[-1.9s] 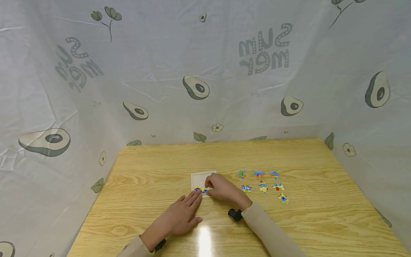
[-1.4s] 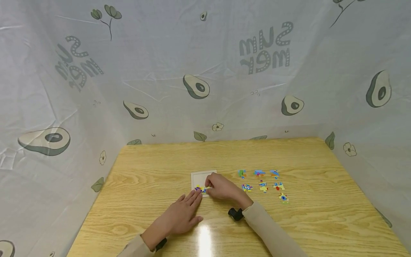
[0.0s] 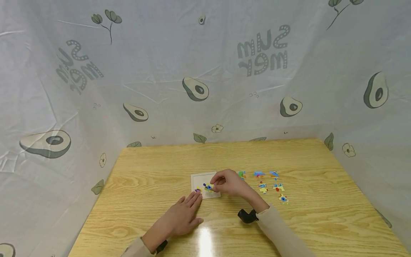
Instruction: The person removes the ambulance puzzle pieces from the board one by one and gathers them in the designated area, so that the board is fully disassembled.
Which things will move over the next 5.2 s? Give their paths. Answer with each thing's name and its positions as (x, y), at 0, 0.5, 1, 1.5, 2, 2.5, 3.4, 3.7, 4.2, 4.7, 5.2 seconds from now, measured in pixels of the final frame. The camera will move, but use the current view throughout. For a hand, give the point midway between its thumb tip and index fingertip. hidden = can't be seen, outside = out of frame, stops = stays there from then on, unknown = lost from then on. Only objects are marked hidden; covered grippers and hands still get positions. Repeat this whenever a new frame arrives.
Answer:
yellow puzzle piece with blue wheel: (209, 188) (217, 182) (239, 180) (258, 190) (266, 201) stops
right hand: (216, 186) (224, 180) (247, 179) (265, 188) (273, 198) (274, 199) (272, 199) (273, 200) (273, 199) (259, 183) (234, 178)

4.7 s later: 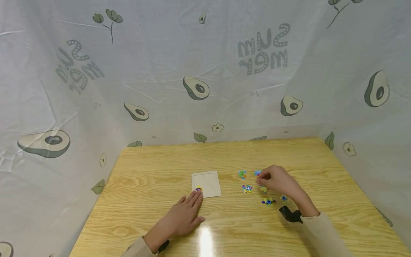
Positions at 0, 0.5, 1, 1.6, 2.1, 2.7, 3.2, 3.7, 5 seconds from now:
yellow and purple corner puzzle piece: (199, 190) (199, 190) (199, 190) (198, 190) (199, 190) (200, 190) (199, 190) (197, 191) (245, 192)
right hand: (260, 183) (235, 177) (214, 185) (203, 188) (202, 191) (202, 191) (202, 190) (202, 188) (250, 191)

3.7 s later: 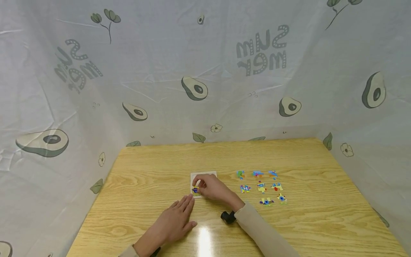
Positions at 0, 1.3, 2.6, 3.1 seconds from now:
yellow and purple corner puzzle piece: (195, 191) (243, 192) (248, 201) hidden
right hand: (200, 188) (248, 191) (253, 202) unknown

